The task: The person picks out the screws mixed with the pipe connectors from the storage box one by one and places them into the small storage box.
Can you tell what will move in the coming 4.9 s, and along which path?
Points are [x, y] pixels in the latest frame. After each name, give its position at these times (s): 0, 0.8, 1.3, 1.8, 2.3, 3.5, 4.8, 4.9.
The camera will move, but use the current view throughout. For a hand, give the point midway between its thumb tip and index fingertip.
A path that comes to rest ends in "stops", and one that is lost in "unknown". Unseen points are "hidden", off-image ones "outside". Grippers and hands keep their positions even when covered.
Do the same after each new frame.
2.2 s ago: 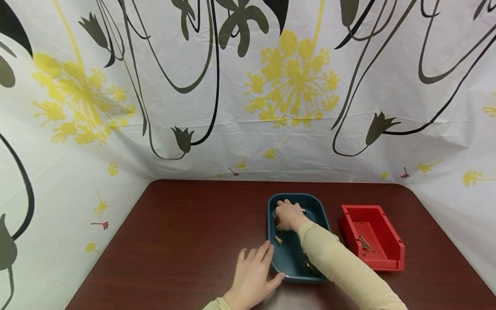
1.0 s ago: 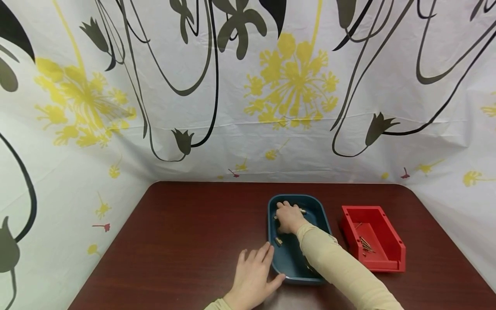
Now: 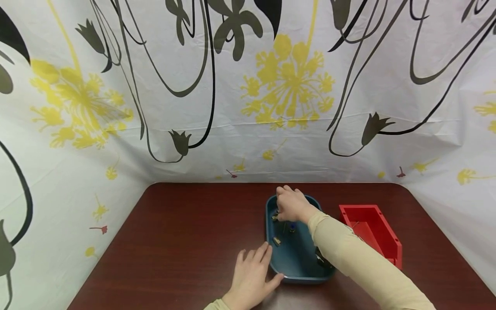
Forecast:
thin brass screw: hidden [297, 206] [318, 207] [341, 209] [358, 217] hidden hidden hidden
right hand: [286, 217] [308, 210] [329, 212] [351, 214] [366, 222] [365, 237] [365, 225] [365, 220]

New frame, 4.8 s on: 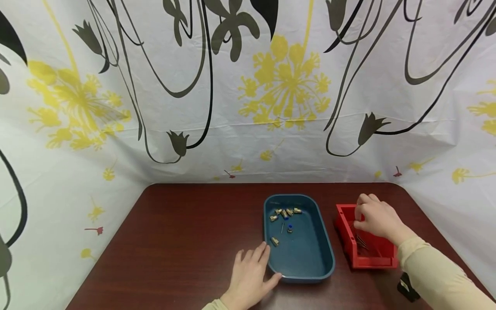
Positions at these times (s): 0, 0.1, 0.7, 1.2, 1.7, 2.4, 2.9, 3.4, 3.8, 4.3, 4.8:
right hand: [362, 224] [362, 219] [338, 201] [305, 199] [288, 211] [284, 221] stops

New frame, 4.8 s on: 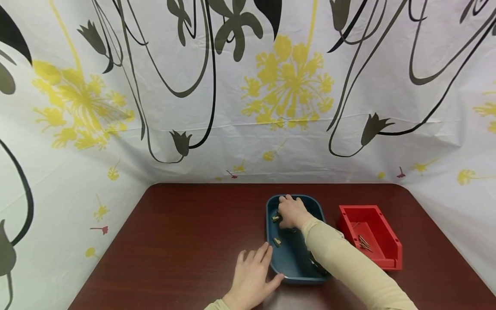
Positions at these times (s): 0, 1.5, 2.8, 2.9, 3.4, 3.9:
right hand: [286, 223] [310, 213] [360, 221] [363, 223] [371, 236] [368, 244]

